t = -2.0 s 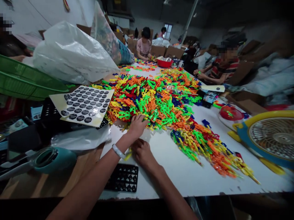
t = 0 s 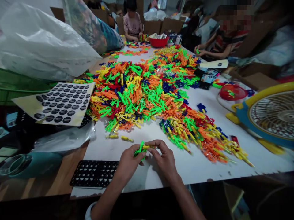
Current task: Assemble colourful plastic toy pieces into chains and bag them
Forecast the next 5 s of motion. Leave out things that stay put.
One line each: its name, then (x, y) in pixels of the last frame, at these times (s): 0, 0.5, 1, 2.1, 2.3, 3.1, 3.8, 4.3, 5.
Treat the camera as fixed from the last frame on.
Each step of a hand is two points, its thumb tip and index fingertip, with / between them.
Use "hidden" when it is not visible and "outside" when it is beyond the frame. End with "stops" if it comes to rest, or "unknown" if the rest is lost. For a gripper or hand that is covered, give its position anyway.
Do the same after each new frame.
green plastic toy figure: (140, 149) (149, 156) (172, 142) stops
yellow plastic toy figure: hidden hidden hidden (122, 148) (124, 154) (149, 133) (149, 133) (149, 133) hidden
green plastic toy figure: hidden hidden hidden (104, 129) (104, 129) (108, 138) (112, 147) (113, 147) (147, 129)
yellow plastic peg: hidden hidden hidden hidden hidden hidden (124, 147) (123, 150) (149, 138)
left hand: (147, 152)/(147, 149) (153, 156)/(153, 156) (124, 126)/(127, 119) (121, 149)/(127, 147) (123, 154)/(128, 153) (109, 131)/(111, 129) (115, 144)/(115, 141) (115, 146)/(113, 144) (124, 126)/(127, 121)
right hand: (150, 148)/(148, 145) (154, 144)/(153, 147) (150, 134)/(148, 127) (132, 151)/(125, 149) (132, 152)/(130, 151) (121, 142)/(119, 141) (129, 148)/(131, 146) (128, 151)/(128, 148) (124, 141)/(120, 139)

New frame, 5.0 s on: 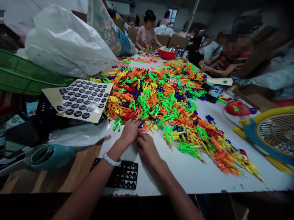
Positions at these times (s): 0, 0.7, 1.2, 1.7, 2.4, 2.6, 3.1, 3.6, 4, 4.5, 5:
dark blue plastic toy figure: (141, 125) (135, 140) (136, 142) (140, 149) (165, 131) stops
yellow plastic peg: hidden (145, 141) (146, 142) (149, 148) (170, 142) (170, 142) (170, 142) (170, 142) (170, 142) (170, 142) hidden
red plastic toy figure: hidden (124, 122) (124, 122) (124, 122) (119, 122) (116, 129) (120, 138) (124, 139) (124, 140) (125, 140) (165, 130)
yellow plastic peg: hidden hidden hidden hidden hidden hidden (132, 143) (134, 145) (135, 144) (134, 145) (176, 138)
left hand: (140, 127)/(143, 123) (137, 142)/(138, 140) (139, 144)/(140, 142) (143, 150)/(145, 150) (124, 123)/(121, 123) (120, 127)/(119, 129) (121, 135)/(120, 136) (126, 140)/(125, 139) (125, 140)/(124, 139) (127, 141)/(125, 140) (125, 128)/(125, 126)
right hand: (141, 142)/(137, 139) (151, 146)/(147, 142) (152, 147)/(149, 142) (153, 147)/(150, 146) (127, 147)/(125, 144) (135, 135)/(133, 133) (137, 145)/(135, 145) (138, 149)/(136, 148) (140, 151)/(136, 148) (139, 151)/(136, 149) (170, 139)/(169, 137)

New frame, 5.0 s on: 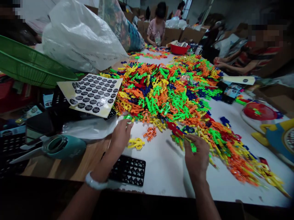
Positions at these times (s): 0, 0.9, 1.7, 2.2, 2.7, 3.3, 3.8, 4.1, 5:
red plastic toy figure: (175, 130) (189, 128) (189, 128) hidden hidden hidden hidden hidden hidden
green plastic toy figure: (128, 119) (129, 129) (134, 140) (194, 140) hidden hidden hidden hidden hidden
orange plastic toy figure: (150, 134) (150, 134) (150, 134) (150, 134) (150, 134) (146, 138) (145, 135) (145, 134) (147, 140)
left hand: (133, 125)/(133, 123) (133, 129)/(130, 128) (138, 138)/(134, 135) (145, 140)/(145, 135) (141, 146)/(142, 138) (142, 143)/(141, 139) (143, 138)/(143, 136) (145, 135)/(143, 133) (147, 141)/(145, 139)
right hand: (180, 140)/(179, 137) (149, 130)/(149, 129) (147, 150)/(143, 150) (183, 137)/(184, 133) (162, 132)/(157, 126) (162, 124)/(156, 120) (156, 134)/(154, 132) (152, 151)/(151, 150) (151, 150)/(150, 153)

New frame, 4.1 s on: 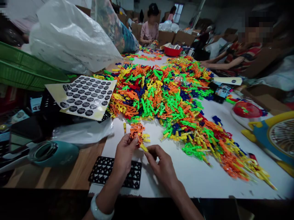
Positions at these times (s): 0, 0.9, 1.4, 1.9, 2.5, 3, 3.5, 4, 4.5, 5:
orange plastic toy figure: (137, 137) (139, 144) hidden hidden hidden hidden hidden hidden hidden hidden
orange plastic toy figure: hidden hidden hidden (139, 131) (142, 146) (140, 153) (143, 157) (145, 162) hidden hidden
yellow plastic peg: hidden hidden hidden (167, 153) (148, 146) (146, 155) (150, 156) (150, 161) hidden hidden
left hand: (140, 137)/(138, 136) (142, 143)/(141, 141) (133, 134)/(136, 128) (140, 129)/(142, 128) (144, 149)/(146, 151) (141, 156)/(140, 162) (147, 159)/(147, 160) (145, 164)/(147, 166) (145, 149)/(146, 135) (135, 146)/(139, 136)
right hand: (147, 153)/(146, 152) (146, 152)/(145, 155) (168, 142)/(166, 140) (170, 155)/(168, 152) (152, 152)/(147, 145) (148, 156)/(150, 156) (156, 159)/(151, 159) (154, 161)/(153, 159) (155, 126)/(152, 119) (140, 129)/(139, 122)

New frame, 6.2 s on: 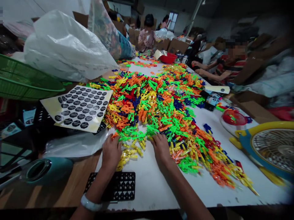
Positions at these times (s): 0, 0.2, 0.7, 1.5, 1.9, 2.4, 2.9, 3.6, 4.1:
green plastic toy figure: hidden hidden hidden hidden hidden hidden hidden (129, 154) (135, 157)
bunch of yellow plastic pegs: hidden hidden hidden hidden hidden (142, 153) (138, 140) (145, 157) (152, 161)
left hand: (121, 141)/(121, 136) (122, 148)/(124, 139) (134, 145)/(135, 135) (119, 155)/(126, 145) (119, 156)/(125, 145) (117, 157)/(124, 145) (117, 156)/(125, 144) (127, 150)/(127, 147) (137, 156)/(137, 153)
right hand: (153, 140)/(151, 138) (152, 141)/(152, 135) (138, 138)/(138, 137) (142, 148)/(137, 147) (139, 145)/(139, 144) (142, 153)/(141, 153) (138, 144)/(136, 140) (140, 161)/(142, 158) (145, 163)/(150, 163)

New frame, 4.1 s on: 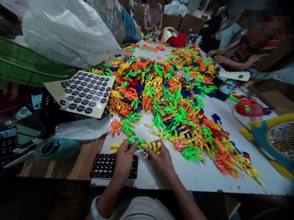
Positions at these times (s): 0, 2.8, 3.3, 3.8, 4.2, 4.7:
green plastic toy figure: (137, 142) hidden hidden (142, 131) hidden hidden
bunch of yellow plastic pegs: (153, 146) hidden hidden hidden (197, 134) (133, 129)

